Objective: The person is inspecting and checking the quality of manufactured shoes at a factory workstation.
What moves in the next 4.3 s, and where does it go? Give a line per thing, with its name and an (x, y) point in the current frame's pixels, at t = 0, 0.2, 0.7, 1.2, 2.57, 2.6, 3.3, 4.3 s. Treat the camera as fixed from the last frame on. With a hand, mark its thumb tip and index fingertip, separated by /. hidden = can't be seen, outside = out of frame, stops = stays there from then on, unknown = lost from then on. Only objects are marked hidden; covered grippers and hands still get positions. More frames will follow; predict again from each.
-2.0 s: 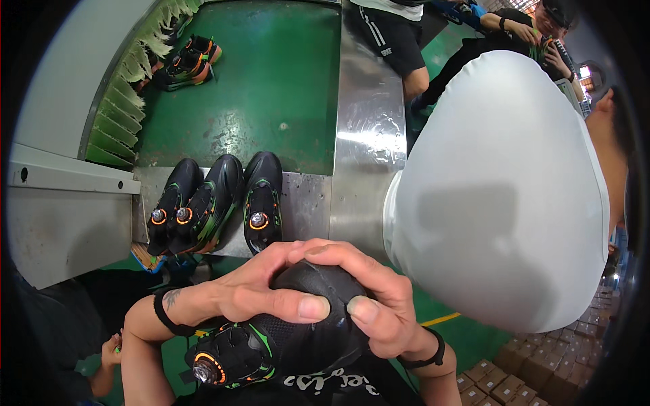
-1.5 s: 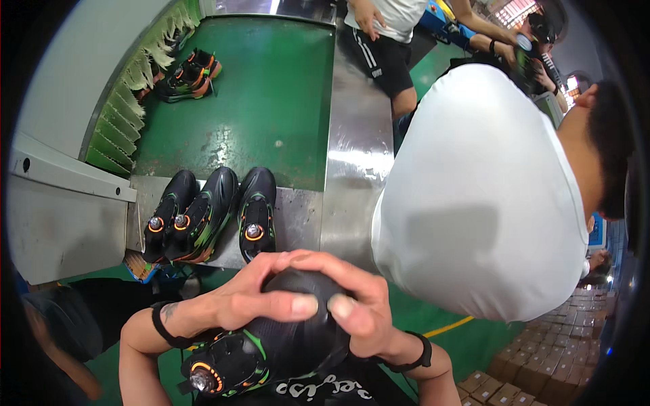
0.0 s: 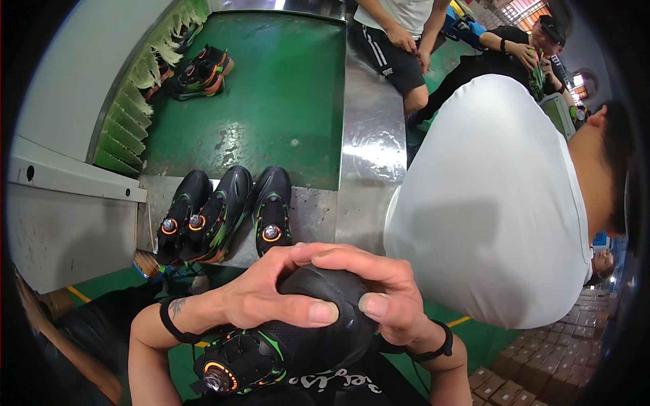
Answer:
black sneaker with green trim and orange dial: (284, 340) (284, 339) (290, 302) (298, 328) (273, 315) (277, 319) (340, 378) (320, 237)
left hand: (327, 318)/(354, 262) (328, 331)/(352, 276) (318, 250)/(284, 212) (254, 235)/(321, 215) (245, 280)/(292, 241) (242, 277)/(292, 240) (300, 344)/(328, 323) (312, 301)/(307, 282)
right hand: (366, 305)/(312, 258) (366, 315)/(319, 267) (315, 293)/(328, 207) (307, 296)/(283, 228) (299, 307)/(285, 256) (299, 307)/(286, 258) (324, 347)/(313, 315) (338, 247)/(347, 235)

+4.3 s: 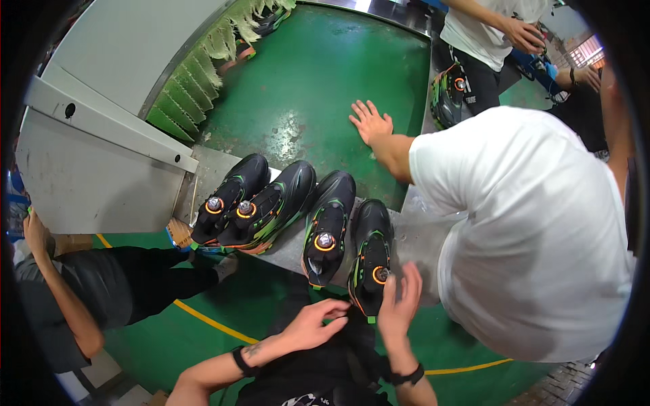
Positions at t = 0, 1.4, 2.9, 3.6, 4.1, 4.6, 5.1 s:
black sneaker with green trim and orange dial: (328, 228) (248, 310) outside outside outside (289, 405) (291, 396)
left hand: (344, 320)/(344, 298) (216, 282)/(243, 233) outside/(298, 364) outside/(300, 364) outside/(306, 353) (277, 372)/(305, 328) (293, 361)/(319, 323)
right hand: (388, 272)/(400, 261) outside/(302, 380) outside/(344, 385) outside/(361, 387) outside/(373, 363) (382, 398)/(351, 338) (399, 393)/(357, 325)

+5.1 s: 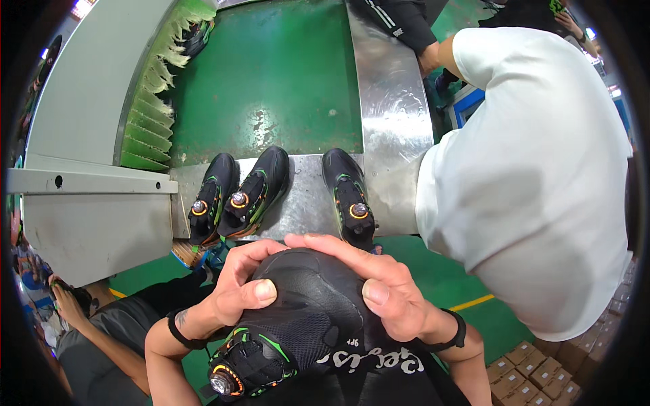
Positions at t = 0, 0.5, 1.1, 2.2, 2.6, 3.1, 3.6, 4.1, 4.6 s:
black sneaker with green trim and orange dial: (279, 327) (284, 318) (282, 340) (287, 337) (260, 341) (242, 340) (228, 351) (216, 374) (224, 372)
left hand: (267, 288)/(296, 259) (274, 277)/(304, 255) (292, 314)/(292, 270) (281, 300)/(286, 266) (243, 302)/(262, 265) (218, 306)/(238, 277) (199, 319)/(213, 295) (188, 351)/(194, 326) (198, 357)/(207, 330)
right hand: (361, 290)/(306, 237) (361, 284)/(312, 221) (373, 307)/(326, 250) (325, 270)/(344, 292) (332, 331)/(308, 266) (287, 323)/(268, 265) (234, 320)/(219, 275) (190, 332)/(178, 311) (202, 329)/(192, 316)

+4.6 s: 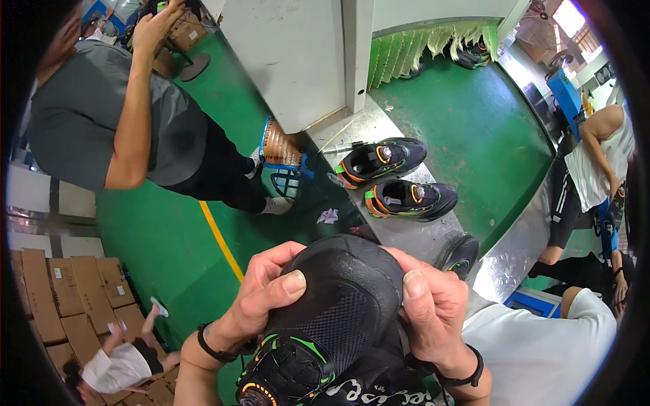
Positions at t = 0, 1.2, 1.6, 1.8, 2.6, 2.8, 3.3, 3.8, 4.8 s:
black sneaker with green trim and orange dial: (457, 259) (457, 259) (457, 259) (457, 259) (457, 259) (457, 259) (457, 259) (447, 277) (443, 367)
black sneaker with green trim and orange dial: (320, 325) (290, 335) (307, 345) (311, 343) (301, 251) (336, 269) (369, 280) (401, 299) (342, 290)
left hand: (301, 278)/(324, 257) (274, 285)/(294, 266) (289, 297)/(303, 273) (290, 298)/(306, 274) (251, 198)/(278, 199) (297, 236)/(317, 219) (350, 284)/(364, 270) (385, 324)/(392, 256) (356, 313)/(364, 272)
right hand: (397, 277)/(377, 246) (363, 281)/(358, 265) (392, 289)/(402, 285) (400, 294)/(383, 278) (310, 273)/(323, 202) (352, 279)/(366, 225) (426, 301)/(453, 269) (437, 296)/(460, 288) outside

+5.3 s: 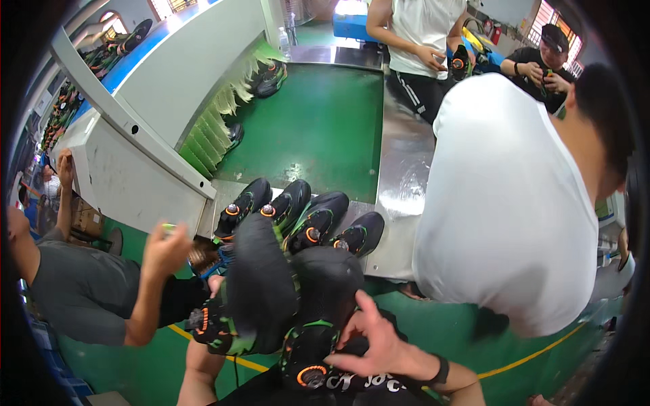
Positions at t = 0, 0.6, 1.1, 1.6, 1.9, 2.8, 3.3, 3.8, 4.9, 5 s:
black sneaker with green trim and orange dial: (320, 320) (323, 332) (317, 305) (300, 316) (316, 308) (239, 292) (166, 238) (126, 227) (145, 223) (149, 224)
black sneaker with green trim and orange dial: (252, 294) (270, 315) (261, 317) (235, 315) (245, 324) (178, 338) (144, 309) (127, 309) (122, 285) (121, 286)
left hand: (250, 338)/(247, 316) (253, 342)/(252, 321) (252, 319)/(260, 297) (230, 317)/(250, 295) (223, 344)/(239, 301) (169, 359)/(166, 311) (128, 324)/(146, 297) (113, 324)/(133, 300) (110, 299)/(133, 281) (109, 299)/(132, 282)
right hand: (329, 354)/(359, 285) (342, 282)/(317, 277) (309, 289)/(306, 268) (314, 352)/(322, 291) (315, 326)/(307, 282) (245, 322)/(242, 264) (169, 221)/(142, 232) (112, 211)/(103, 227) (133, 200)/(127, 218) (137, 202)/(133, 220)

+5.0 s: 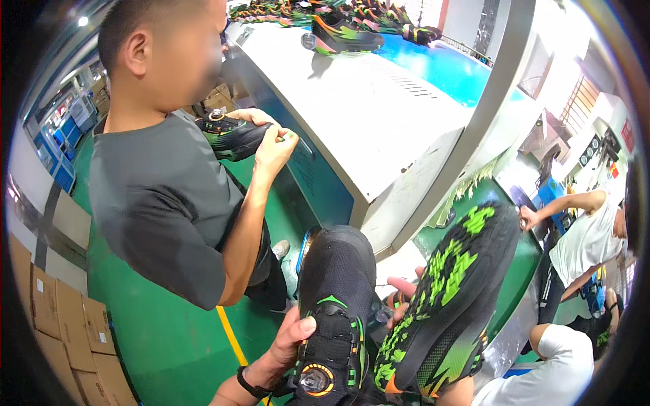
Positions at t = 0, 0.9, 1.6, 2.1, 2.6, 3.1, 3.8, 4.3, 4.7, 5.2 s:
black sneaker with green trim and orange dial: (449, 302) (391, 350) (430, 336) (423, 327) (432, 323) (442, 328) (441, 342) (405, 340) (380, 328) (389, 314)
black sneaker with green trim and orange dial: (333, 310) (318, 356) (325, 347) (321, 341) (330, 327) (362, 344) (350, 363) (334, 339) (306, 332) (335, 341)
left hand: (313, 321)/(336, 304) (302, 371)/(329, 342) (286, 360)/(346, 347) (282, 353)/(347, 335) (294, 345)/(355, 333) (332, 380)/(360, 321) (317, 399)/(340, 362) (295, 359)/(343, 346) (283, 359)/(330, 340) (307, 362)/(350, 339)
right hand: (466, 280)/(418, 267) (400, 355)/(394, 326) (444, 370)/(466, 296) (439, 361)/(459, 288) (441, 353)/(454, 292) (450, 364)/(451, 301) (453, 381)/(450, 322) (432, 336)/(425, 318) (398, 384)/(423, 368) (384, 383)/(398, 351)

